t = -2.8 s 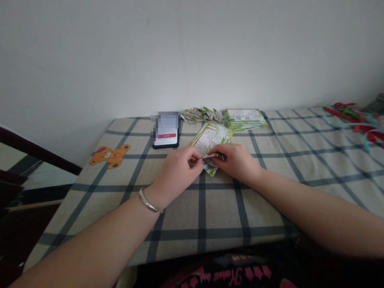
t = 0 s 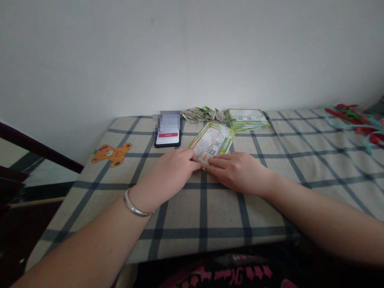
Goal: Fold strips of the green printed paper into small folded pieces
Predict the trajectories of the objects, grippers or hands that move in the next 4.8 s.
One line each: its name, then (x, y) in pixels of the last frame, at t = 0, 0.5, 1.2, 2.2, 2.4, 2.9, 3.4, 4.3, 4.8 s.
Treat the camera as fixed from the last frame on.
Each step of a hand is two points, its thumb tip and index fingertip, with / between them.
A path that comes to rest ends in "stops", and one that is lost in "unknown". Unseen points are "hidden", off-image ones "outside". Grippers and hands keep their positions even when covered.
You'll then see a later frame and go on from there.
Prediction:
left hand: (197, 168)/(199, 169) (188, 165)/(195, 168) (191, 166)/(198, 163) (195, 167)/(195, 168) (195, 166)/(193, 168) (200, 169)/(195, 167) (200, 165)/(195, 166) (197, 161)/(194, 164) (200, 160)/(196, 163)
right hand: (214, 174)/(206, 168) (211, 177)/(206, 175) (211, 171)/(205, 161) (219, 164)/(215, 165) (218, 164)/(217, 165) (216, 165)/(214, 164) (216, 163)/(217, 164) (217, 159)/(221, 163) (216, 157)/(220, 163)

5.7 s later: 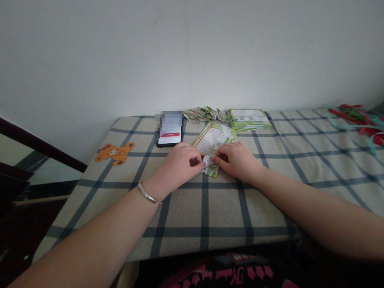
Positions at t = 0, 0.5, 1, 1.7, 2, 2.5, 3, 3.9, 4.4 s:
left hand: (204, 163)/(199, 167) (204, 162)/(203, 158) (203, 163)/(205, 159) (201, 165)/(203, 164) (202, 167)/(204, 169) (199, 170)/(205, 170) (197, 172)/(205, 170) (197, 170)/(202, 172) (195, 172)/(199, 175)
right hand: (213, 158)/(222, 163) (213, 158)/(221, 161) (213, 162)/(215, 162) (214, 162)/(209, 164) (214, 162)/(209, 164) (217, 164)/(211, 166) (218, 166)/(212, 168) (219, 165)/(214, 167) (223, 163)/(216, 167)

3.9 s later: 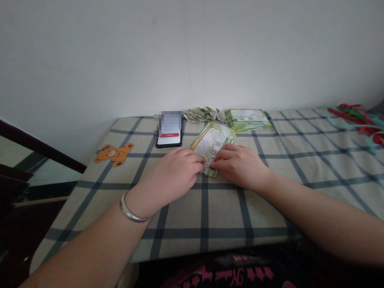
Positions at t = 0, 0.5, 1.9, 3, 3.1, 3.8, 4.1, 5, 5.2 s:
small folded green printed paper strip: (209, 169) (208, 169) (208, 168) (209, 167) (209, 167) (206, 170) (205, 170) (212, 160) (212, 160)
right hand: (218, 166)/(214, 168) (222, 164)/(215, 167) (226, 162)/(216, 166) (227, 159)/(219, 164) (226, 159)/(217, 163) (219, 163)/(214, 161) (218, 162)/(213, 161) (220, 163)/(215, 161) (221, 159)/(216, 160)

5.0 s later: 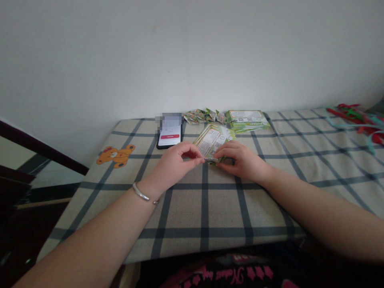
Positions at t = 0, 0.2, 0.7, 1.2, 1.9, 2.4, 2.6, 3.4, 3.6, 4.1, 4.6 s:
small folded green printed paper strip: (211, 161) (211, 161) (209, 165) (207, 168) (208, 166) (209, 160) (208, 162) stops
left hand: (203, 160)/(200, 159) (200, 160)/(202, 159) (200, 164)/(205, 166) (201, 172)/(205, 173) (200, 170)/(199, 171) (198, 164)/(200, 168) (197, 166)/(198, 169) (202, 167)/(196, 171) (202, 165)/(196, 169) stops
right hand: (219, 164)/(214, 161) (220, 159)/(215, 160) (220, 166)/(211, 169) (215, 170)/(211, 167) (217, 168)/(212, 164) (218, 163)/(215, 163) (218, 167)/(217, 167) (217, 165)/(219, 168) (217, 164)/(219, 168) (215, 166)/(215, 165) (214, 161)/(215, 163)

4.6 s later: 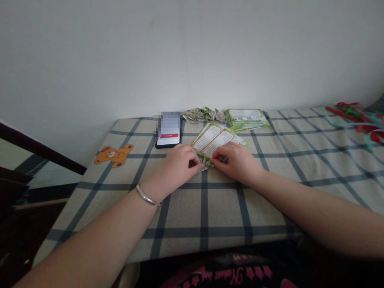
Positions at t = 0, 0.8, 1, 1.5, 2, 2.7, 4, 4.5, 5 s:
left hand: (204, 165)/(198, 168) (204, 166)/(203, 165) (205, 165)/(203, 168) (205, 165)/(206, 163) (206, 166)/(205, 168) (204, 167)/(206, 167) (200, 171)/(207, 172) (197, 170)/(204, 174) (197, 173)/(200, 177)
right hand: (214, 160)/(215, 162) (216, 160)/(214, 161) (214, 164)/(212, 164) (214, 164)/(213, 165) (213, 164)/(213, 165) (216, 166)/(213, 168) (221, 167)/(217, 167) (222, 165)/(218, 167) (222, 163)/(219, 166)

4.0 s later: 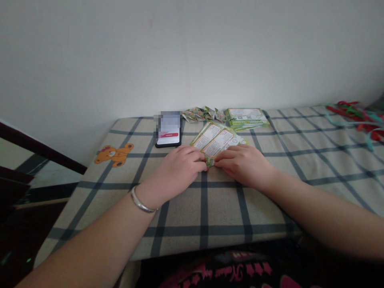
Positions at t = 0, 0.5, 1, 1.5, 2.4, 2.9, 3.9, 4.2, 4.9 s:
left hand: (200, 170)/(207, 171) (197, 169)/(204, 173) (197, 173)/(200, 176) (198, 168)/(200, 172) (202, 165)/(209, 158) (203, 162)/(204, 161) (206, 160)/(209, 156) (207, 160)/(209, 157) (205, 156)/(207, 157)

